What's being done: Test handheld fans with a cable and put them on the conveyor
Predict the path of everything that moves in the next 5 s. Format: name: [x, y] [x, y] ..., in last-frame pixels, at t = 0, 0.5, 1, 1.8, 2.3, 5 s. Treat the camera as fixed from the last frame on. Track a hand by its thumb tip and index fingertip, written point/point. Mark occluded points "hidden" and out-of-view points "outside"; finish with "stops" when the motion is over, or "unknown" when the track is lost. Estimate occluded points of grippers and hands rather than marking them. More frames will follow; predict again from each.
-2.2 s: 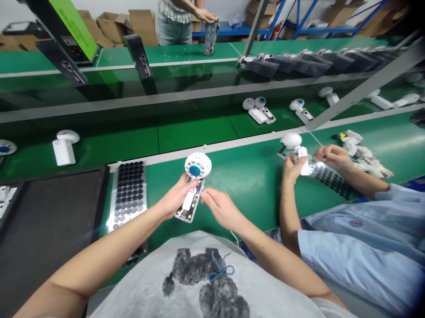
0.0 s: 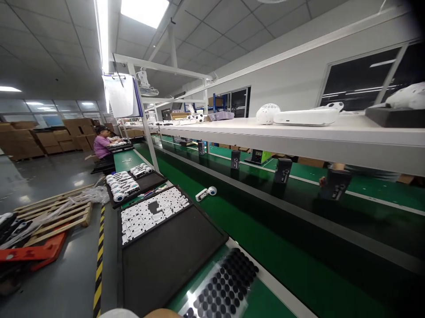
white handheld fan: [269, 267] outside outside outside outside outside
white handheld fan: [207, 193] [207, 193] [207, 193] [207, 193] [207, 193] outside

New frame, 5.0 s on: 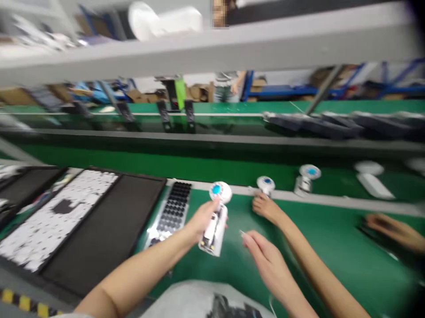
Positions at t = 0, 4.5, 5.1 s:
white handheld fan: hidden [157, 261] [194, 269]
white test cable: hidden [194, 274] [211, 286]
left hand: [224, 198]/[226, 211] [156, 228]/[172, 248] [198, 233]/[211, 260]

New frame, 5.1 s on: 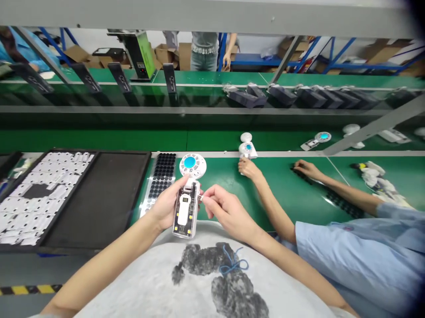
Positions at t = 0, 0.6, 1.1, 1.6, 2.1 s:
white handheld fan: [189, 195] [189, 194] [190, 198] [192, 204] [191, 203]
white test cable: [201, 198] [201, 199] [201, 205] [201, 213] hidden
left hand: [188, 176]/[199, 187] [190, 176]/[199, 185] [191, 179]/[201, 190] [198, 190]/[196, 199] [200, 193]/[198, 196]
right hand: [204, 198]/[207, 206] [204, 199]/[206, 207] [203, 204]/[205, 210] [200, 213]/[204, 219] [200, 211]/[202, 218]

